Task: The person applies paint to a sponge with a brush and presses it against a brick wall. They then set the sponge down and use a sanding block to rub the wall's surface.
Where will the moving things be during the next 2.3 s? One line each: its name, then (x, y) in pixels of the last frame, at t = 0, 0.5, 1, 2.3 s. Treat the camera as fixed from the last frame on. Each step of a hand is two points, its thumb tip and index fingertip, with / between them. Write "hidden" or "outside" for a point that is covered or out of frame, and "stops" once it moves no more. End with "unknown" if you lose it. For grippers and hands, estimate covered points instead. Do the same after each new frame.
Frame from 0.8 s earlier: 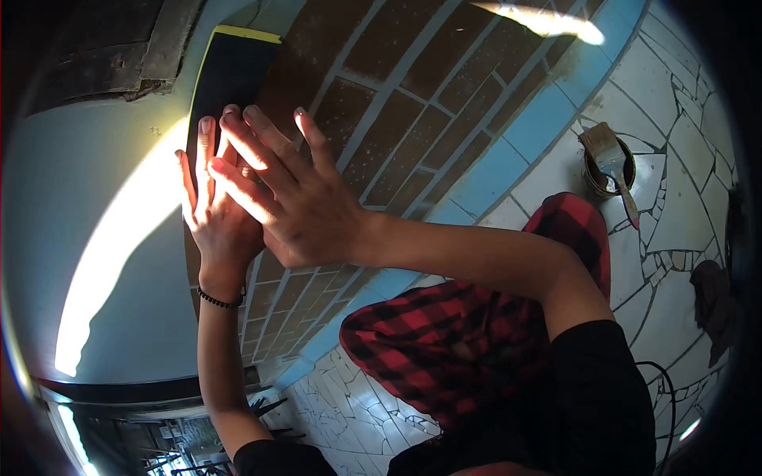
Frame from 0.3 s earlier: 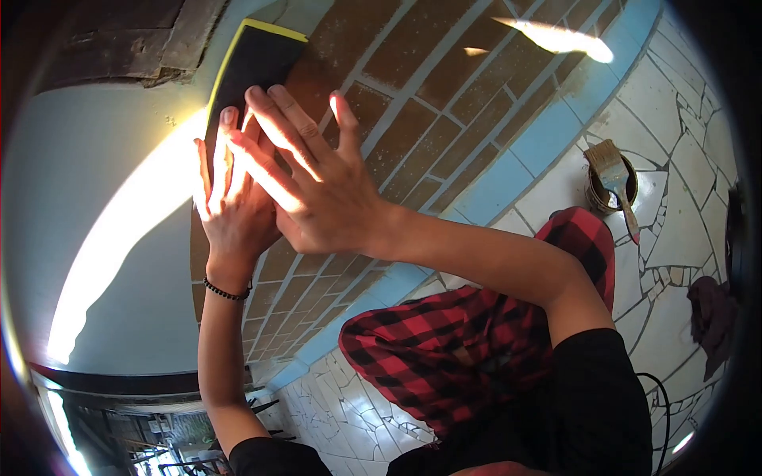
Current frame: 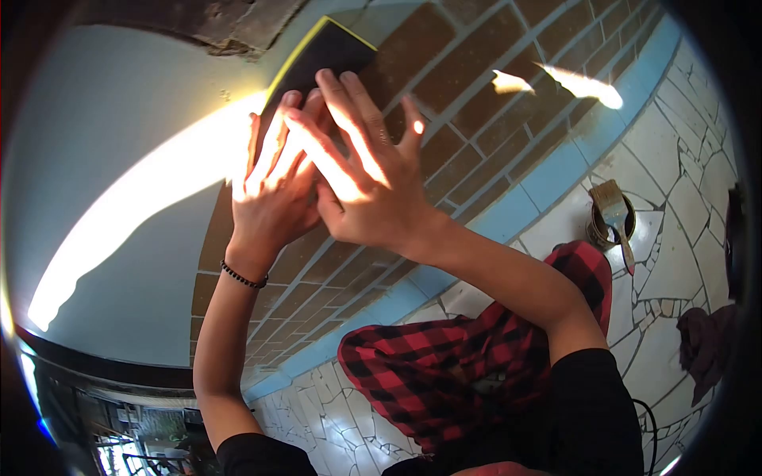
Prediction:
black and yellow rectangular sponge: (300, 104) (289, 110) (285, 113) (276, 118)
left hand: (324, 170)/(327, 115) (319, 164)/(319, 114) (328, 167)/(323, 106) (363, 114)/(362, 58)
right hand: (323, 179)/(295, 115) (332, 175)/(292, 105) (336, 156)/(303, 86) (340, 123)/(326, 37)

